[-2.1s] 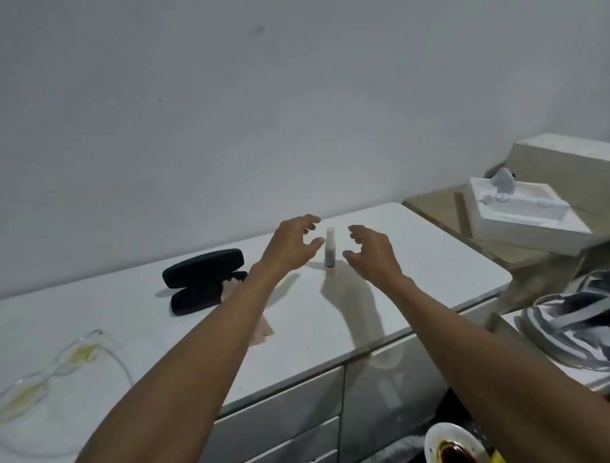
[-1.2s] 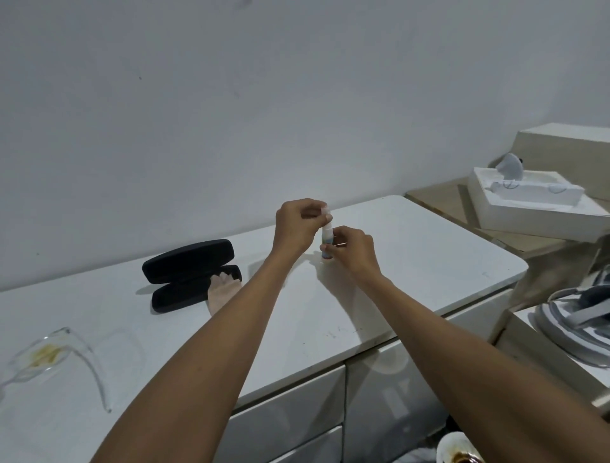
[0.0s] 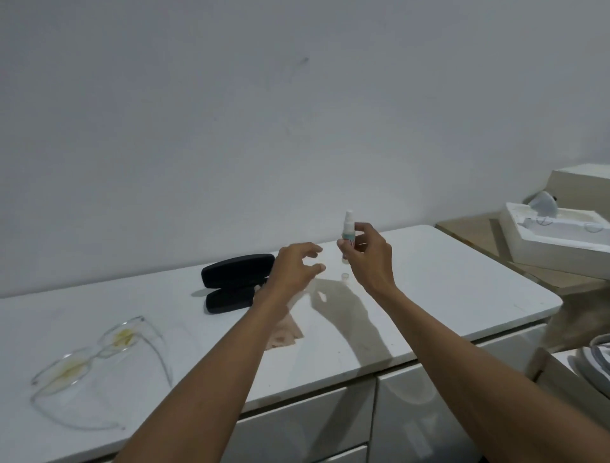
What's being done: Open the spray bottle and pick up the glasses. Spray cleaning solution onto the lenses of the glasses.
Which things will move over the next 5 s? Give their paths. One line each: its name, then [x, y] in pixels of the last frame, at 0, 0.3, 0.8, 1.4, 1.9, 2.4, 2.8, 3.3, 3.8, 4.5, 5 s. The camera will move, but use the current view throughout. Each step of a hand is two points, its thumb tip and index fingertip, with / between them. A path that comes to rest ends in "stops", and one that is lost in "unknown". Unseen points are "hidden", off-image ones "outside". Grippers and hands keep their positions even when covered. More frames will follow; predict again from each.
small spray bottle: [348, 235] [294, 220] [188, 266] [182, 280] [200, 297] [155, 301] [146, 297] [135, 291] [133, 293] [131, 296] [81, 321]
clear-framed glasses: [95, 354] [95, 354] [95, 354] [106, 346] [105, 321] [108, 295] [106, 294] [105, 290] [106, 291] [108, 294] [106, 286]
left hand: [322, 267]/[319, 251] [247, 247]/[249, 235] [21, 370]/[61, 345] [40, 384]/[40, 369] [37, 344]/[30, 338] [37, 322]/[31, 316] [34, 318]/[28, 312] [34, 314]/[28, 308] [35, 313]/[26, 307] [39, 317]/[32, 310] [34, 314]/[28, 309]
right hand: [341, 241]/[346, 233] [287, 227]/[294, 214] [187, 274]/[180, 230] [182, 291]/[178, 249] [201, 307]/[191, 274] [147, 305]/[138, 279] [136, 297]/[130, 276] [130, 290]/[121, 260] [132, 293]/[119, 268] [129, 296]/[120, 271] [73, 319]/[55, 289]

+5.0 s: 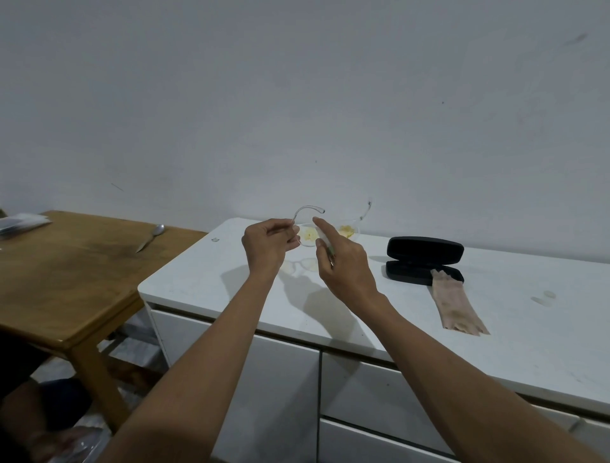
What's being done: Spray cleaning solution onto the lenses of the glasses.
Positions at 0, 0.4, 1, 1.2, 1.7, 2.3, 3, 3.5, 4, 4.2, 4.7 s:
small spray bottle: [326, 243] [324, 242] [351, 245] [370, 244] [365, 246] [362, 246] [361, 243] [364, 244] [338, 245] [332, 241] [329, 245]
clear-framed glasses: [328, 227] [328, 228] [323, 229] [321, 224] [324, 221] [330, 223] [332, 224] [332, 225] [335, 219] stops
left hand: [295, 230]/[291, 225] [294, 231]/[290, 226] [291, 228]/[286, 224] [288, 225]/[283, 220] [291, 221]/[286, 216] [296, 223]/[292, 218] [298, 223]/[294, 218] [299, 225]/[294, 220] [302, 219]/[297, 215] [302, 219]/[299, 214] [305, 221]/[301, 216]
right hand: [321, 241]/[316, 217] [320, 240]/[314, 220] [347, 248]/[344, 216] [363, 245]/[370, 217] [361, 253]/[361, 223] [360, 252]/[357, 226] [356, 244]/[355, 220] [358, 244]/[357, 226] [333, 246]/[334, 224] [327, 242]/[332, 221] [323, 244]/[323, 228]

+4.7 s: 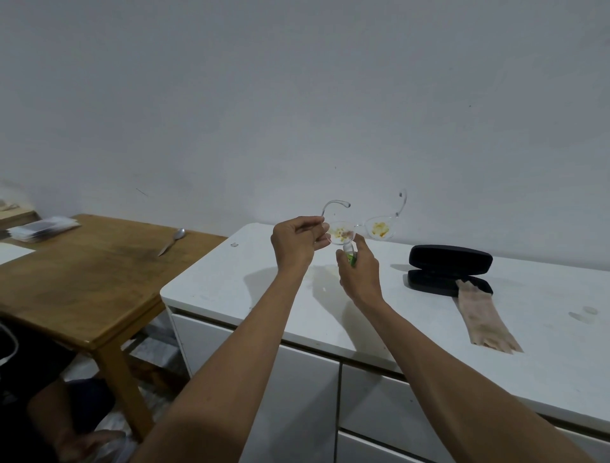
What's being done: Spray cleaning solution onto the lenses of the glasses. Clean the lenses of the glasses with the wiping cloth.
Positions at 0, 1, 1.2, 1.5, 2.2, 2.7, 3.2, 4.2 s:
small spray bottle: [350, 253] [556, 245] outside outside outside outside stops
clear-framed glasses: [361, 229] [437, 239] [477, 251] [505, 262] [497, 260] [451, 254] [441, 258] [441, 249]
beige wiping cloth: [486, 318] [486, 318] [486, 318] [486, 318] [486, 318] [478, 317] [470, 301] [454, 255]
left hand: [325, 228]/[322, 224] [398, 237]/[393, 232] [435, 246]/[429, 240] [460, 255]/[453, 249] [453, 254]/[447, 249] [412, 251]/[407, 247] [404, 256]/[398, 250] [401, 249]/[398, 244]
right hand: [343, 252]/[343, 236] [536, 241]/[553, 225] outside outside outside [475, 321]/[470, 313] [477, 312]/[468, 318] [469, 236]/[460, 240]

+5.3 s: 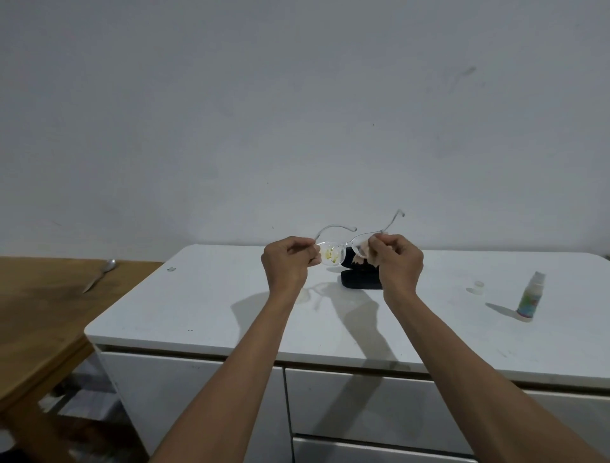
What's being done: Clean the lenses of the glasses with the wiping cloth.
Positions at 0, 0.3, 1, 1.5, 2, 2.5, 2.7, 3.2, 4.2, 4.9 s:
clear-framed glasses: [349, 248] [362, 237] [356, 243] [357, 230] [354, 239] [369, 228] [361, 231] [362, 242] [352, 230] [339, 244]
beige wiping cloth: [365, 251] [368, 236] [370, 248] [364, 230] [368, 249] [373, 223] [368, 234] [377, 243] [329, 246] [318, 266]
left hand: [315, 251]/[312, 247] [332, 244]/[330, 240] [322, 245]/[318, 241] [329, 234]/[325, 230] [321, 241]/[317, 236] [338, 234]/[335, 231] [330, 234]/[326, 231] [328, 245]/[325, 242] [322, 243]/[319, 239] [307, 253]/[302, 248]
right hand: [374, 239]/[375, 241] [373, 225]/[377, 227] [375, 236]/[378, 237] [367, 217]/[371, 219] [369, 236]/[370, 238] [373, 211]/[376, 211] [369, 222]/[371, 222] [382, 231]/[383, 231] [338, 238]/[340, 230] [322, 254]/[323, 249]

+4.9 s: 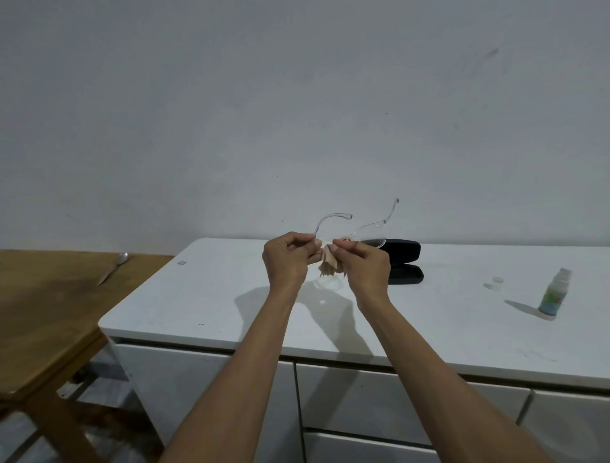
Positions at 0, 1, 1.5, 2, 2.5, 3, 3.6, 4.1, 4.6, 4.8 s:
clear-framed glasses: [351, 239] [361, 234] [360, 229] [364, 226] [357, 221] [362, 233] [338, 237] [284, 248] [271, 267] [271, 267]
beige wiping cloth: [330, 261] [336, 253] [332, 247] [340, 245] [335, 245] [330, 252] [333, 267] [355, 264] [353, 260] [354, 256]
left hand: [318, 247]/[313, 243] [326, 248]/[322, 243] [324, 243]/[323, 239] [329, 246]/[328, 242] [329, 240]/[329, 238] [321, 248]/[320, 245] [299, 247]/[298, 246] [259, 260]/[258, 256] [240, 283]/[246, 279] [243, 282]/[249, 273]
right hand: [334, 248]/[335, 243] [344, 243]/[346, 240] [333, 240]/[333, 239] [352, 235]/[348, 232] [343, 233]/[341, 228] [334, 249]/[330, 246] [337, 253]/[332, 258] [362, 254]/[361, 248] [358, 253]/[354, 253] [358, 253]/[353, 252]

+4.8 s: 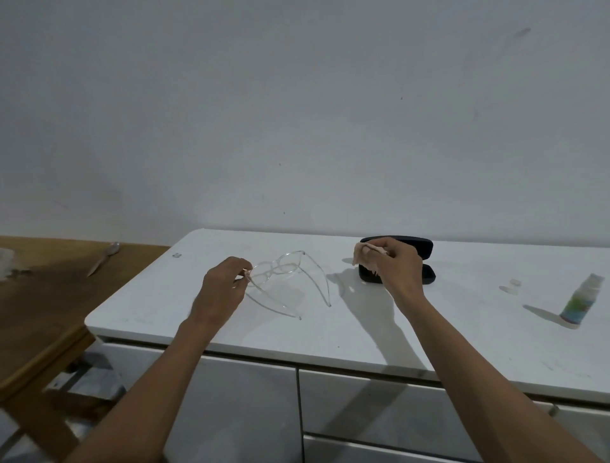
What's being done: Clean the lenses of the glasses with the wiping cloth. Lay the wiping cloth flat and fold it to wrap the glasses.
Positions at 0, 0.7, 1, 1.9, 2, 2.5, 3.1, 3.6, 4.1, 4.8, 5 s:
clear-framed glasses: [274, 267] [297, 278] stops
beige wiping cloth: [363, 255] [411, 242] [442, 248] [432, 270] [427, 272] [439, 275] [437, 285] [412, 314] [407, 323] [414, 324] [412, 325]
left hand: [242, 279]/[249, 269] [409, 234]/[397, 227] [436, 228]/[433, 234] [442, 229]/[428, 228] [437, 232]/[425, 229] [398, 248]/[388, 252] [396, 250]/[390, 250] [376, 277]/[375, 277] [374, 286]/[371, 280] [410, 345]/[392, 314] [402, 359]/[390, 317]
right hand: [367, 251]/[363, 250] [419, 219]/[428, 227] [448, 224]/[450, 228] [444, 240]/[457, 245] [448, 239]/[460, 244] [472, 228]/[476, 230] [477, 238]/[478, 242] [452, 286]/[446, 284] [430, 285]/[435, 284] [443, 340]/[424, 311] [452, 355]/[426, 316]

